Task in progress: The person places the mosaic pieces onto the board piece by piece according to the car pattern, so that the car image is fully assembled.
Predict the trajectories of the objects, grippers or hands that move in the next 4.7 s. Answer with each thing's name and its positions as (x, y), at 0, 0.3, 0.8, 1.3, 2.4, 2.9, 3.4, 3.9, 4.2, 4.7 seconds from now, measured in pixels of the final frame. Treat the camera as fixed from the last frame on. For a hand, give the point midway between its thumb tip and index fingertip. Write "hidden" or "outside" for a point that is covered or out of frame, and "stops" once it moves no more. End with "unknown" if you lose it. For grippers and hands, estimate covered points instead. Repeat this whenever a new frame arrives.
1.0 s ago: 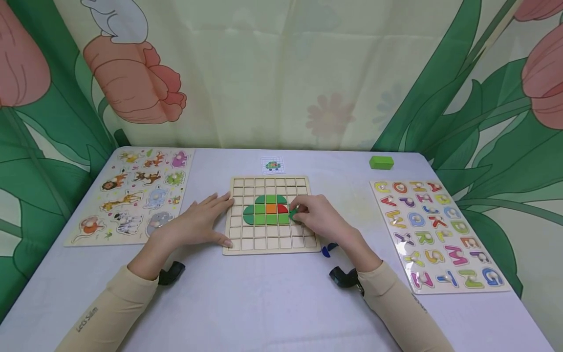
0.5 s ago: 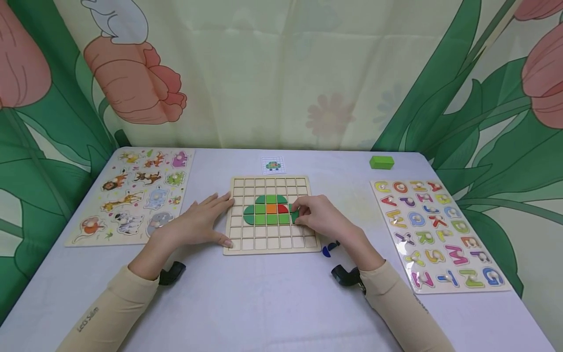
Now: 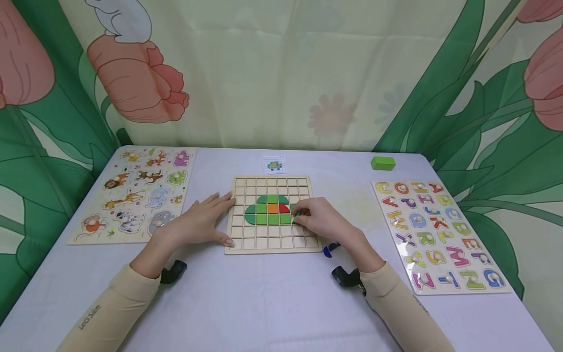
right hand: (295, 219) (296, 217) (297, 216) (297, 218) (299, 218) (311, 217) (325, 241) (327, 255) (329, 253) (330, 251)

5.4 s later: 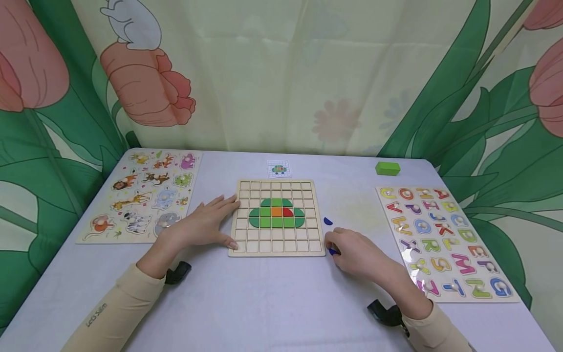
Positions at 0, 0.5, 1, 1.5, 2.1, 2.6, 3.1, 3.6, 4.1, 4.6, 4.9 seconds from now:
blue semicircle mosaic piece: (333, 251) (332, 251) (311, 240) (291, 234) stops
right hand: (335, 255) (332, 256) (313, 245) (294, 239) (289, 237) (290, 238) (306, 222) (328, 220) (331, 224) stops

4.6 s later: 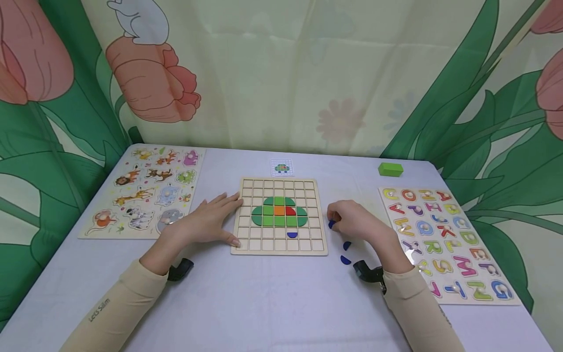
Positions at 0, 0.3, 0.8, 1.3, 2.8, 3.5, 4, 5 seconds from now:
blue semicircle mosaic piece: (332, 224) (330, 224) (330, 224) (331, 223) (306, 223) (294, 230) stops
right hand: (335, 226) (333, 226) (335, 228) (336, 227) (311, 227) (298, 232) (293, 232) (292, 233)

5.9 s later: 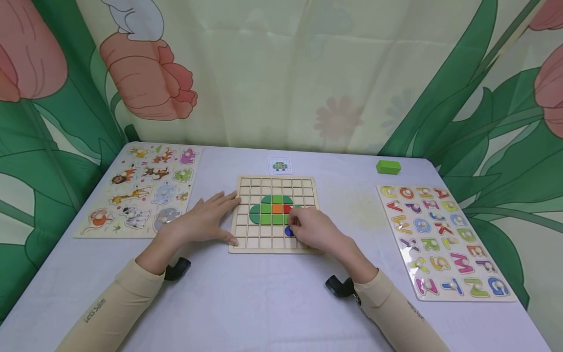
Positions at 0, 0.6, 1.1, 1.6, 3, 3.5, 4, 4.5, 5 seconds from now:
blue semicircle mosaic piece: (343, 245) (343, 245) (343, 245) (343, 245) (341, 248) (340, 245) (337, 244) (335, 243) (318, 238)
right hand: (293, 230) (295, 232) (318, 231) (338, 239) (348, 251) (347, 250) (345, 248) (341, 247) (322, 242)

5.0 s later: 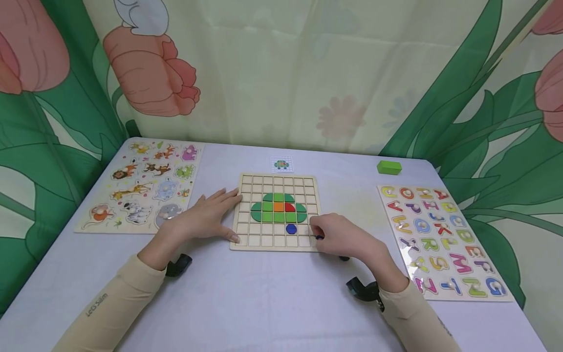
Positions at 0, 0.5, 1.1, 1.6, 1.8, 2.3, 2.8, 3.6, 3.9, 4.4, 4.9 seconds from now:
blue semicircle mosaic piece: (319, 237) (281, 230) (265, 228) stops
right hand: (324, 240) (287, 233) (269, 229) (268, 230) (269, 230) (270, 228) (269, 225) (290, 231) (309, 241) (346, 256) (351, 261)

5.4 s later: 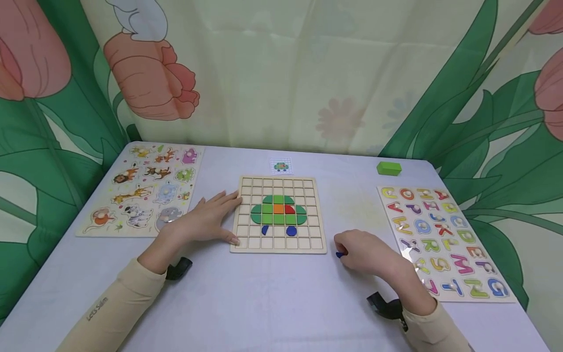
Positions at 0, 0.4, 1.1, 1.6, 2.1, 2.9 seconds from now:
blue semicircle mosaic piece: (340, 254) (337, 253) (304, 242) (281, 232) (270, 232) hidden
right hand: (347, 259) (344, 256) (309, 247) (290, 238) (277, 236) unknown

